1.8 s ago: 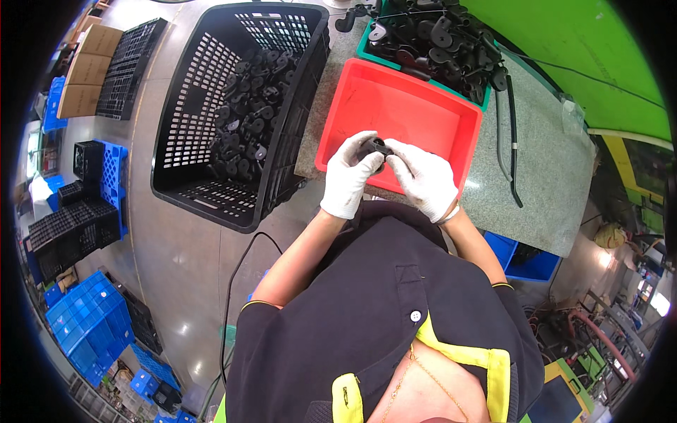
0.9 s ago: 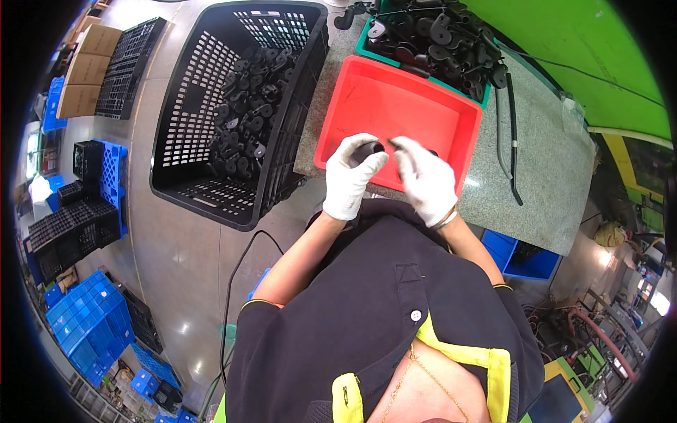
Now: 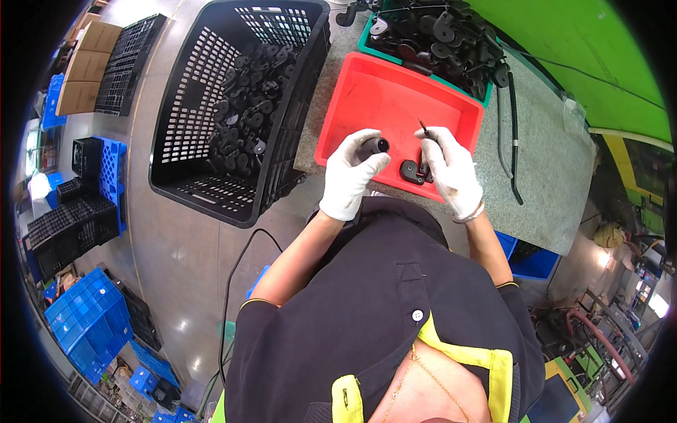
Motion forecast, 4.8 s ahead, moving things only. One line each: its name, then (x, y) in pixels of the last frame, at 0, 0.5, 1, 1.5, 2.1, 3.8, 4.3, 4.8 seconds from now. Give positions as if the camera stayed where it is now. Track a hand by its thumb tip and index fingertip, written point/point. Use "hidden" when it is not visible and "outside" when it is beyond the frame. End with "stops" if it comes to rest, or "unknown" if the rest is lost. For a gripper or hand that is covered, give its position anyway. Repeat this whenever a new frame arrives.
black trimming knife: (426, 132) (417, 190) (438, 220) (414, 216) (419, 128) hidden hidden (386, 113)
black plastic caster housing: hidden hidden hidden hidden hidden (352, 150) (341, 149) (361, 130)
left hand: (382, 157)/(378, 133) (371, 155)/(367, 130) (369, 153)/(366, 134) (363, 151)/(356, 127) (372, 155)/(354, 119) (239, 123)/(243, 109) (294, 100)/(295, 95) (353, 125)/(353, 111)
right hand: (430, 139)/(424, 133) (411, 165)/(398, 188) (411, 163)/(406, 175) (404, 167)/(392, 184) (391, 141)/(392, 143) (352, 148)/(358, 142) (333, 145)/(338, 129) (369, 122)/(374, 116)

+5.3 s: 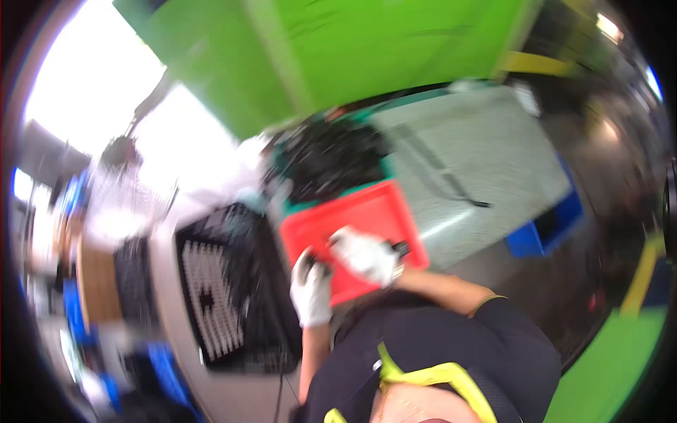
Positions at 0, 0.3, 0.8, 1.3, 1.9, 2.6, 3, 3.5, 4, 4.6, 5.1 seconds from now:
black trimming knife: (321, 255) (319, 261) (328, 250) (335, 241) (367, 251) (354, 232) (352, 240) (344, 240) (354, 223) (356, 235) (331, 264)
black plastic caster housing: (319, 262) (308, 264) (315, 267) (292, 266) hidden hidden hidden hidden hidden hidden hidden
black plastic caster housing: hidden hidden hidden hidden (375, 255) (336, 250) (342, 255) (336, 259) (335, 252) (345, 260) (322, 272)
left hand: (317, 264)/(310, 251) (317, 266)/(301, 251) (322, 265)/(310, 254) (295, 261)/(288, 255) (248, 286)/(252, 282) (331, 253)/(335, 250) (328, 254)/(334, 248) (323, 256)/(330, 250) (341, 261)/(319, 258) (352, 260)/(342, 250) (326, 274)/(318, 261)
right hand: (334, 251)/(332, 243) (330, 265)/(316, 250) (333, 264)/(316, 253) (339, 248)/(332, 239) (378, 263)/(371, 246) (341, 246)/(346, 245) (342, 254)/(344, 251) (346, 245)/(341, 238) (345, 233)/(344, 237) (345, 246)/(346, 247) (343, 266)/(328, 255)

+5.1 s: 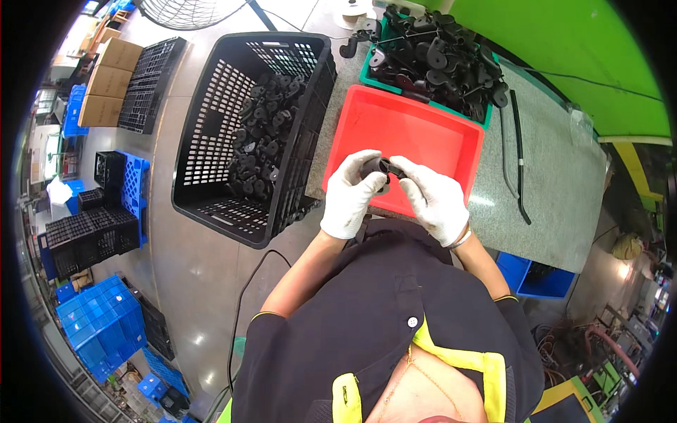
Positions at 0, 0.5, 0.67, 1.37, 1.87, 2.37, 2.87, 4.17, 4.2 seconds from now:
black trimming knife: (396, 170) (392, 176) (391, 177) hidden hidden (423, 162) (396, 165) (446, 162) (436, 169)
black plastic caster housing: (376, 170) (373, 174) (371, 172) (286, 148) hidden hidden hidden hidden hidden
black plastic caster housing: hidden hidden hidden (432, 177) (429, 179) (389, 164) (368, 163) (299, 154) (290, 153)
left hand: (380, 175)/(378, 155) (385, 179)/(381, 161) (385, 179)/(379, 161) (264, 139)/(272, 139) (283, 142)/(276, 138) (401, 167)/(398, 154) (380, 172)/(374, 148) (280, 140)/(291, 144) (265, 138)/(277, 143)
right hand: (406, 182)/(400, 159) (399, 188)/(395, 165) (398, 188)/(395, 166) (438, 179)/(442, 168) (434, 182)/(435, 173) (408, 167)/(405, 162) (405, 174)/(402, 152) (445, 171)/(448, 161) (444, 178)/(446, 167)

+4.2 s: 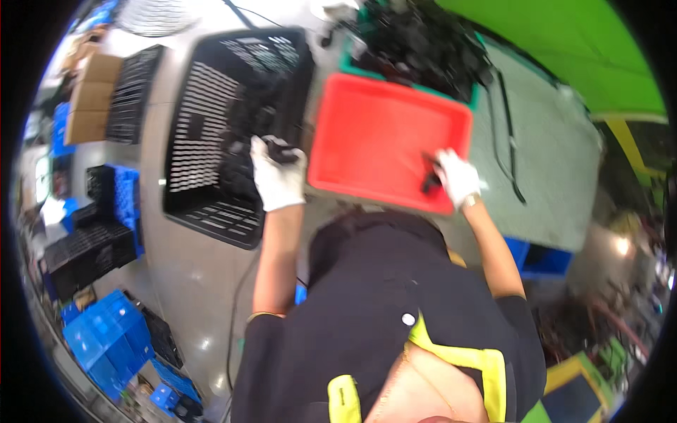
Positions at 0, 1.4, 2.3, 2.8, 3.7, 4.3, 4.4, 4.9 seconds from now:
black trimming knife: (431, 160) hidden (385, 174) (477, 142) hidden hidden (485, 174) (485, 174)
black plastic caster housing: (432, 181) (404, 169) (364, 167) (352, 154) hidden hidden hidden hidden
left hand: (254, 138)/(267, 142) (390, 173)/(399, 162) (379, 177)/(369, 155) (317, 147)/(349, 142) (231, 157)/(236, 150) (267, 125)/(268, 120) (279, 120)/(279, 114) (393, 147)/(374, 107)
right hand: (438, 168)/(440, 157) (404, 175)/(398, 152) (391, 185)/(387, 162) (472, 144)/(476, 135) (468, 149)/(479, 138) (390, 32)/(393, 30) (393, 33)/(396, 29) (408, 134)/(411, 132)

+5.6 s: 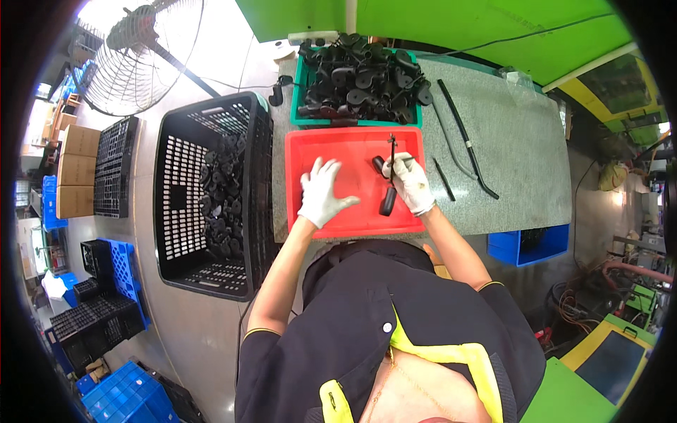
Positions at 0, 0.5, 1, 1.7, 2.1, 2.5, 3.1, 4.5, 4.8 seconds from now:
thin black plastic runner: (392, 159) (406, 147) (474, 151) (500, 153) stops
black plastic caster housing: (388, 201) (372, 189) (348, 216) (354, 217) (353, 214) (347, 217) (372, 218) (454, 266) (442, 243)
black plastic caster housing: (380, 165) (367, 181) (352, 198) (364, 200) (365, 195) (372, 194) (383, 198) (474, 251) (464, 234)
left hand: (354, 202)/(337, 164) (385, 195)/(373, 176) (355, 204)/(357, 189) (348, 203)/(363, 170) (354, 216)/(359, 176) (345, 218)/(359, 181) (368, 198)/(385, 194) (458, 248)/(483, 255) (453, 227)/(464, 233)
right hand: (397, 160)/(390, 161) (408, 156)/(395, 153) (465, 152)/(465, 153) (415, 187)/(413, 167) (380, 209)/(378, 186) (387, 201)/(387, 189) (401, 210)/(397, 196) (480, 266)/(493, 244) (458, 245)/(472, 223)

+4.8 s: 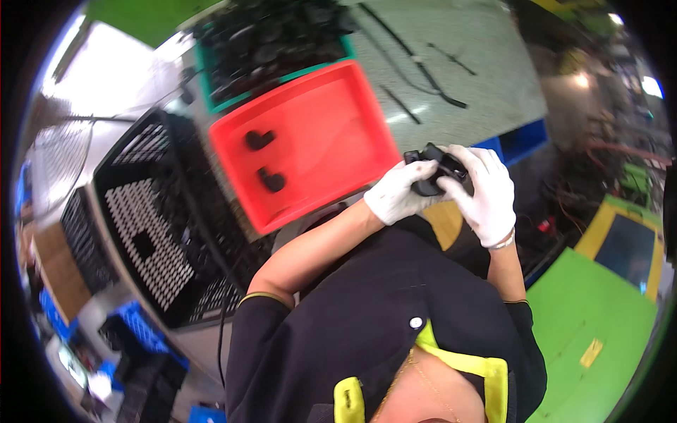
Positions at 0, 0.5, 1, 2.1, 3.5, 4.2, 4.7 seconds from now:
black plastic caster housing: (423, 180) (317, 154) (329, 164) stops
black plastic caster housing: (446, 163) (338, 151) (354, 153) stops
black runner with caster housings: hidden hidden hidden (243, 2) (297, 30) (328, 140) (364, 109)
pair of black caster housings: hidden hidden hidden hidden (261, 8) (278, 154) (270, 174)
left hand: (429, 158)/(444, 160) (323, 163)/(320, 158) (297, 187)/(299, 178) (287, 187)/(291, 181) (279, 167)/(268, 157) (305, 157)/(283, 137) (252, 167)/(262, 149)
right hand: (444, 180)/(453, 150) (337, 145)/(337, 138) (252, 2)/(256, 0) (254, 14)/(254, 12) (294, 27)/(290, 20) (334, 139)/(328, 136) (372, 83)/(365, 82)

